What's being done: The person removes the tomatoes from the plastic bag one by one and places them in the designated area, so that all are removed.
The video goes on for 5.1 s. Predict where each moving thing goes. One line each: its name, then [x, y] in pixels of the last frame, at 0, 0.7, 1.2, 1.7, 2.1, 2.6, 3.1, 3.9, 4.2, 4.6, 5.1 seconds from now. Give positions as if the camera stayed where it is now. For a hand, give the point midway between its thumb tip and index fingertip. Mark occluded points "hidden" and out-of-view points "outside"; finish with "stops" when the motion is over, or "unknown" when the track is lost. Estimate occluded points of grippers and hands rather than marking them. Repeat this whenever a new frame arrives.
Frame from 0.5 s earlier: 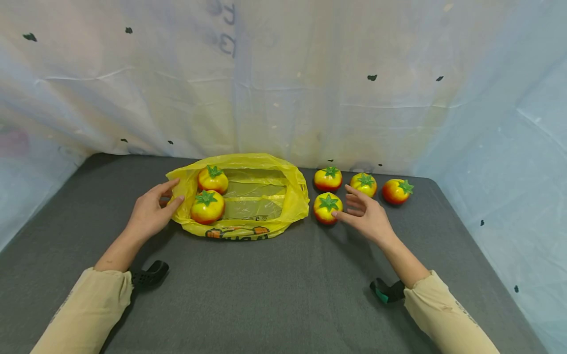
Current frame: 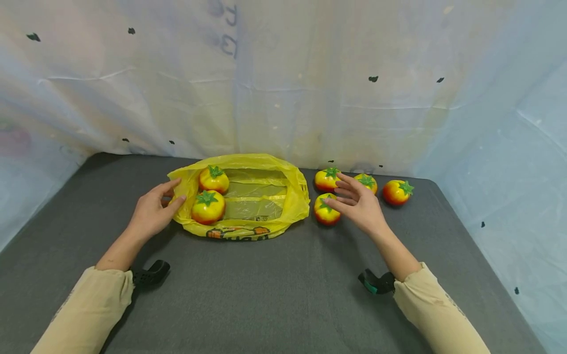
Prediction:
yellow-red tomato: [208, 207] [208, 207] [208, 207] [208, 207] [208, 207] [207, 207] [207, 208] [226, 204] [234, 208] [241, 210] [258, 211]
right hand: [327, 186] [293, 183] [262, 191] [238, 195] [219, 198] [207, 203] [204, 205] [225, 202] [234, 205] [241, 207] [258, 207]

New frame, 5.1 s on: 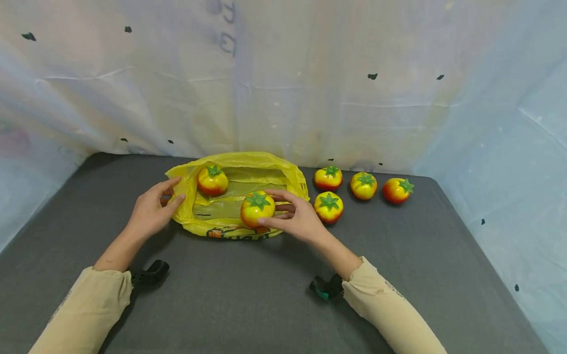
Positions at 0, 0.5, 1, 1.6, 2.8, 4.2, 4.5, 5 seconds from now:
yellow-red tomato: [258, 210] [275, 207] [297, 203] [321, 200] [369, 206] [368, 212] stops
right hand: [258, 206] [276, 204] [299, 200] [325, 197] [371, 204] [371, 210] [377, 206] [384, 189]

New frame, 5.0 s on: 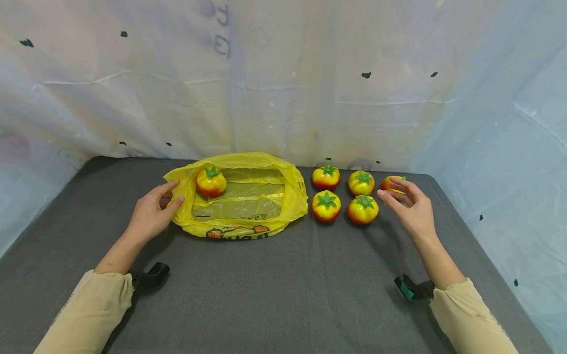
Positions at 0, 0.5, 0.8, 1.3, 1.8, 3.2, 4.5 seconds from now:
right hand: [381, 187] [363, 180] [346, 179] [322, 181] [302, 183] [244, 189] [211, 181]

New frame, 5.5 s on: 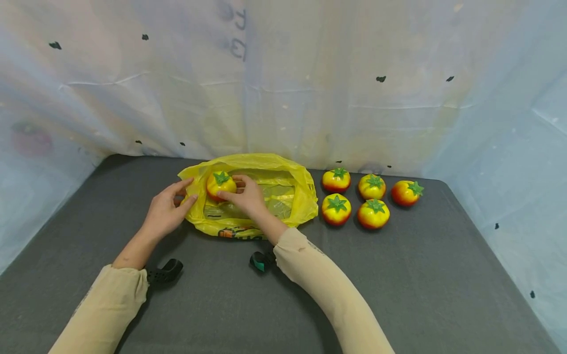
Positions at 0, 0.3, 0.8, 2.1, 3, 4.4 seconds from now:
yellow-red tomato: [221, 186] [221, 189] [221, 198] [252, 201] [277, 199] [325, 186]
right hand: [220, 185] [220, 188] [221, 196] [252, 200] [278, 198] [328, 187]

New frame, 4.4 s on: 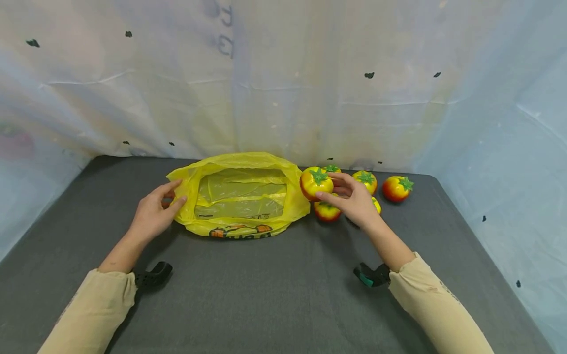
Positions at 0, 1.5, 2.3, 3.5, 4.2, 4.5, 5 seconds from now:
yellow-red tomato: [316, 184] [377, 180] [402, 190] [408, 213] stops
right hand: [320, 184] [381, 180] [407, 190] [412, 213] [417, 209] [422, 202] unknown

